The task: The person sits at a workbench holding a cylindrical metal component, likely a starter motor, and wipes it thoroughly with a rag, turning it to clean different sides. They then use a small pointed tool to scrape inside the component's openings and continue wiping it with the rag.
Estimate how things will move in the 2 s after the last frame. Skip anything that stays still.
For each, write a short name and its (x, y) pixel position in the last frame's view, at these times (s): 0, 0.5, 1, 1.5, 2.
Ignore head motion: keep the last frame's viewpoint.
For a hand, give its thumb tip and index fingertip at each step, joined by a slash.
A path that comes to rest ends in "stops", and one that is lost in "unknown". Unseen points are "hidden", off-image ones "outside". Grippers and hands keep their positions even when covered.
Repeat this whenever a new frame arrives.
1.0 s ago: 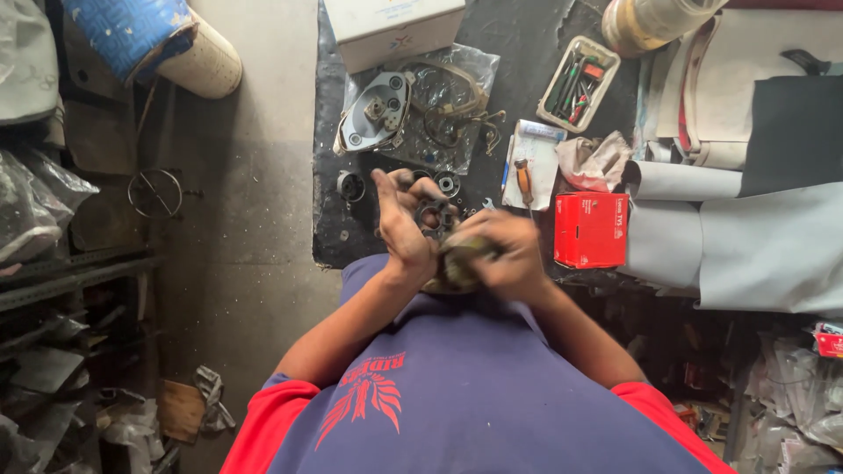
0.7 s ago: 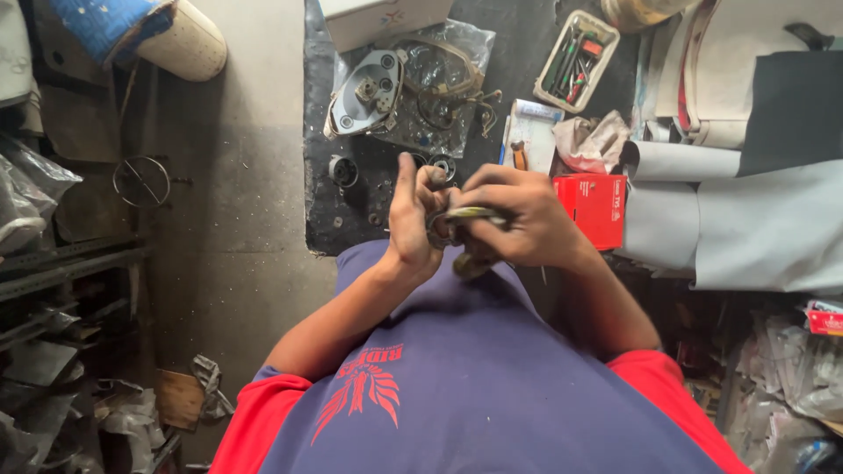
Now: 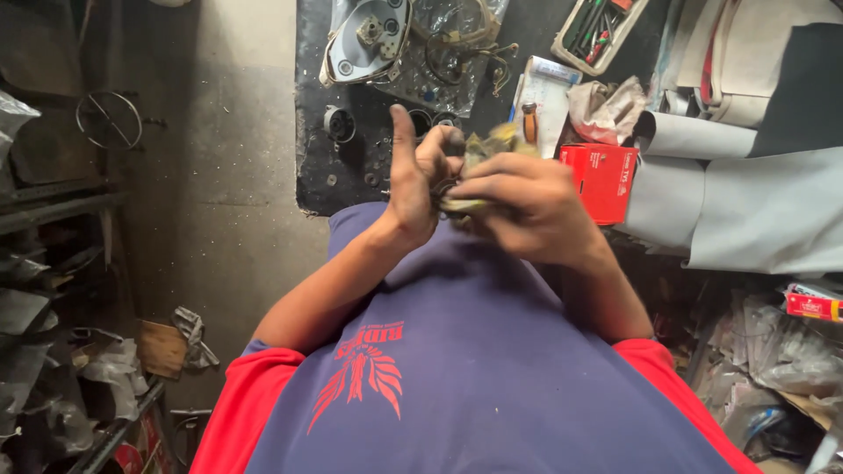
dirty yellow-green rag: (482, 171) (499, 176) (474, 191) (459, 197) (456, 190)
round metal brush holder ring: (445, 195) (457, 194) (528, 143) (528, 177) (534, 185)
left hand: (390, 112)/(467, 137) (404, 118)/(475, 135) (465, 179)/(455, 164) (469, 183)/(456, 146) (492, 231)/(470, 201)
right hand: (480, 204)/(463, 184) (467, 232)/(469, 193) (544, 157)/(522, 149) (531, 214)/(532, 145) (490, 208)/(532, 172)

